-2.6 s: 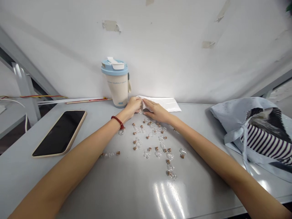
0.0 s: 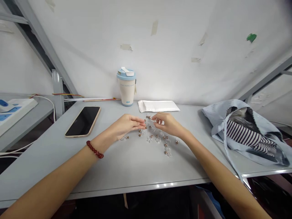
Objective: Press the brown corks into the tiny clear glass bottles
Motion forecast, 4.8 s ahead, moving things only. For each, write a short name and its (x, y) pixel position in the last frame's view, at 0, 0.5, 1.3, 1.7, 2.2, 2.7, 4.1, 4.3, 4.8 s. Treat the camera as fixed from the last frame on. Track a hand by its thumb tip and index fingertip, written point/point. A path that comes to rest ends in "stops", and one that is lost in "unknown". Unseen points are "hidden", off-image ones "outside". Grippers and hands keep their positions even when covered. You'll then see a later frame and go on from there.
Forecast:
pile of tiny glass bottles: (155, 135) (155, 135) (155, 135) (155, 135) (155, 135) (155, 135) (155, 135) (153, 126) (151, 127)
left hand: (141, 124)/(145, 122) (150, 130)/(151, 129) (155, 131)/(149, 132) (152, 132)/(145, 134) (132, 111)/(129, 117) (123, 142)/(120, 138) (140, 135)/(133, 129) (138, 139)/(133, 111) (149, 139)/(144, 115)
right hand: (155, 123)/(151, 123) (158, 115)/(157, 114) (153, 127)/(152, 127) (150, 132)/(149, 133) (158, 116)/(158, 118) (175, 164)/(175, 166) (181, 130)/(179, 121) (174, 135)/(169, 118) (159, 134)/(158, 117)

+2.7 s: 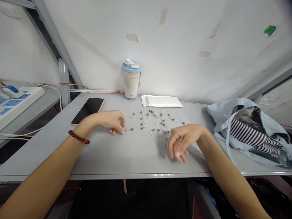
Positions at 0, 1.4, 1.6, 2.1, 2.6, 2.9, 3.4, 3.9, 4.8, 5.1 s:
left hand: (125, 133)/(123, 130) (142, 128)/(136, 122) (140, 132)/(136, 105) (151, 132)/(147, 110) (157, 164)/(150, 165) (161, 173)/(153, 176) (146, 134)/(146, 136) (155, 131)/(148, 136) (149, 130)/(146, 135) (152, 123)/(148, 132)
right hand: (176, 156)/(175, 159) (183, 127)/(182, 118) (176, 130)/(172, 115) (161, 129)/(160, 113) (163, 179)/(167, 176) (160, 185)/(164, 184) (150, 134)/(155, 133) (151, 134)/(153, 136) (153, 129)/(148, 131) (152, 126)/(150, 128)

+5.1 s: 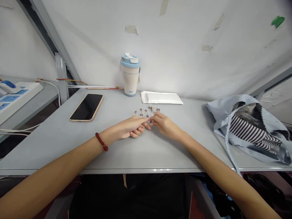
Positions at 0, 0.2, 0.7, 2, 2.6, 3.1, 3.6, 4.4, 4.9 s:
left hand: (152, 119)/(148, 128) (154, 118)/(150, 126) (144, 117)/(142, 120) (145, 110)/(142, 120) (147, 111)/(141, 122) (149, 113)/(144, 123) (147, 114)/(148, 118) (151, 120)/(148, 123) (142, 112)/(140, 115)
right hand: (152, 122)/(150, 125) (150, 120)/(151, 122) (153, 116)/(157, 122) (148, 117)/(146, 120) (148, 116)/(150, 123) (148, 117)/(147, 122) (154, 114)/(153, 117) (154, 120)/(150, 121) (151, 118)/(149, 119)

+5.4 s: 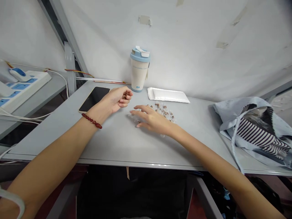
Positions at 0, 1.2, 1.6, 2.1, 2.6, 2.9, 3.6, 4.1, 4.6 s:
pile of tiny glass bottles: (160, 113) (159, 122) stops
handful of brown corks: (125, 96) hidden hidden (144, 113) (146, 115) (143, 112) (135, 104) hidden hidden
left hand: (132, 95)/(129, 93) (149, 104)/(146, 112) (150, 106)/(143, 114) (150, 107)/(148, 112) (156, 111)/(152, 114) (155, 113)/(149, 116) (138, 100)/(138, 101) (145, 106)/(138, 108) (145, 104)/(141, 105)
right hand: (139, 122)/(131, 113) (145, 106)/(145, 106) (146, 110)/(147, 116) (149, 98)/(153, 105) (149, 99)/(152, 104) (147, 102)/(152, 106) (155, 107)/(156, 108) (148, 110)/(145, 111) (146, 108)/(145, 110)

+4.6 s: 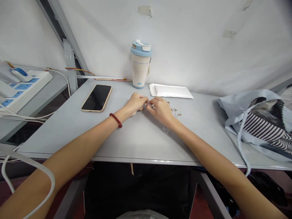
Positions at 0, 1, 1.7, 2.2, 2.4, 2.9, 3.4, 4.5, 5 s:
handful of brown corks: hidden (142, 103) (138, 97) (141, 103) (142, 104) (142, 104) hidden (140, 102) (140, 102)
left hand: (147, 100)/(143, 102) (147, 101)/(143, 104) (142, 96)/(139, 97) (145, 101)/(144, 102) (146, 101)/(145, 103) (147, 102)/(146, 104) (147, 99)/(144, 104) (145, 98)/(145, 102) (146, 99)/(143, 101)
right hand: (148, 104)/(148, 106) (157, 104)/(153, 105) (158, 106)/(155, 105) (152, 105)/(149, 104) (150, 104)/(147, 103) (154, 106)/(151, 103) (151, 103)/(149, 102) (160, 104)/(155, 103) (160, 104)/(157, 105)

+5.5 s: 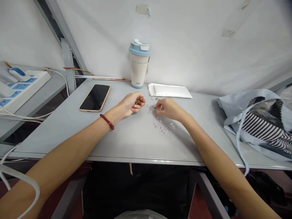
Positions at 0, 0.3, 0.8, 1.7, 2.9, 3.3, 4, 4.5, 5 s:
handful of brown corks: (139, 102) (148, 107) (138, 98) (149, 108) (148, 111) (150, 110) hidden hidden (140, 102)
left hand: (145, 97)/(144, 101) (153, 104)/(147, 108) (144, 96)/(142, 98) (156, 100)/(149, 108) (156, 105)/(154, 112) (156, 102)/(151, 108) (149, 89)/(144, 110) (145, 89)/(136, 102) (146, 97)/(142, 102)
right hand: (159, 112)/(157, 111) (153, 107)/(152, 106) (162, 109)/(160, 107) (154, 105)/(154, 105) (161, 111)/(159, 109) (152, 107)/(155, 107) (144, 108)/(149, 114) (160, 106)/(162, 108) (168, 103)/(167, 100)

